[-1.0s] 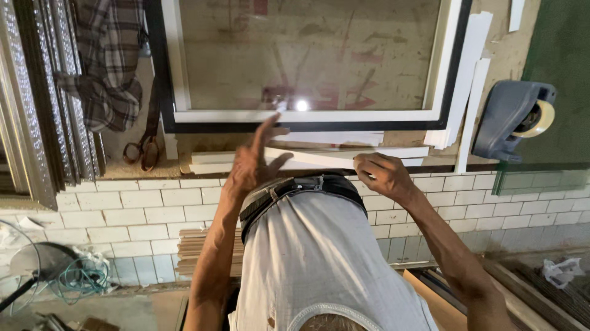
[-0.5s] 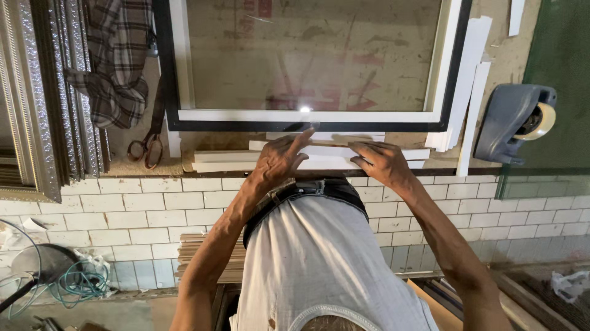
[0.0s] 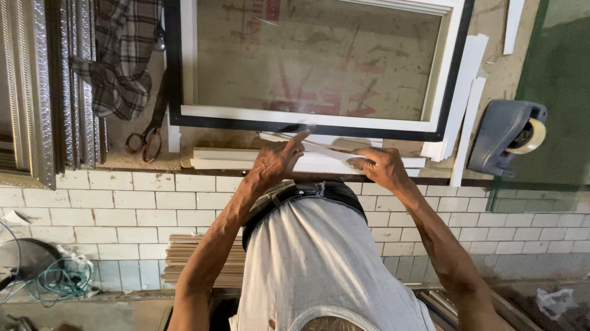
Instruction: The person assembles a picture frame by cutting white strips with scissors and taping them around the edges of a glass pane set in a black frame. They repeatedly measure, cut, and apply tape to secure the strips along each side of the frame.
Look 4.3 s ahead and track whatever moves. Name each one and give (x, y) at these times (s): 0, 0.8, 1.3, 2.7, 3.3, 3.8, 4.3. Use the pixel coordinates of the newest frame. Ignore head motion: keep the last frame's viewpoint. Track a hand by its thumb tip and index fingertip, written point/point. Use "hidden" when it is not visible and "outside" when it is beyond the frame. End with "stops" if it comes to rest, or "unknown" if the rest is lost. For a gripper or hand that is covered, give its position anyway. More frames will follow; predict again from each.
white strip: (318, 150) (291, 120) (207, 32) (191, 29) (198, 50) stops
left hand: (302, 155)/(307, 130) (183, 135)/(139, 128) (192, 100)/(144, 81) (193, 54)/(157, 21) outside outside outside
right hand: (354, 163)/(355, 153) (338, 110)/(335, 95) outside (204, 4)/outside (216, 3)/outside (214, 3)/outside (207, 32)/outside

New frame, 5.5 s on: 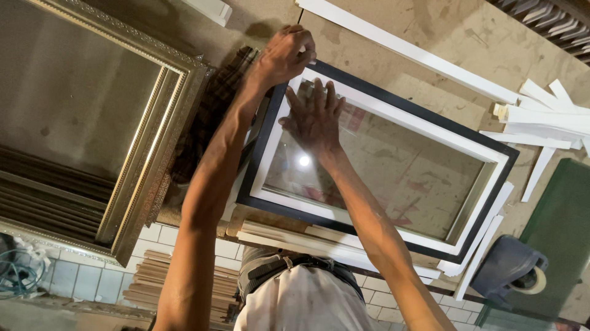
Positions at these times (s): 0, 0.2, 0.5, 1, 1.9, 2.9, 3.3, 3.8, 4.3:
left hand: (318, 52)/(313, 52) (317, 56)/(311, 56) (313, 46)/(309, 50) (309, 60)/(308, 58) (297, 84)/(303, 68) (266, 128)/(254, 100) (312, 208)/(309, 197) (414, 285)/(428, 286) (415, 276)/(428, 275)
right hand: (278, 121)/(289, 89) (280, 122)/(290, 89) (280, 122)/(290, 89) (278, 121)/(289, 89) (280, 123)/(289, 92) (334, 148)/(354, 124) (500, 304)/(503, 299) (481, 290)/(475, 283) (479, 297)/(479, 294)

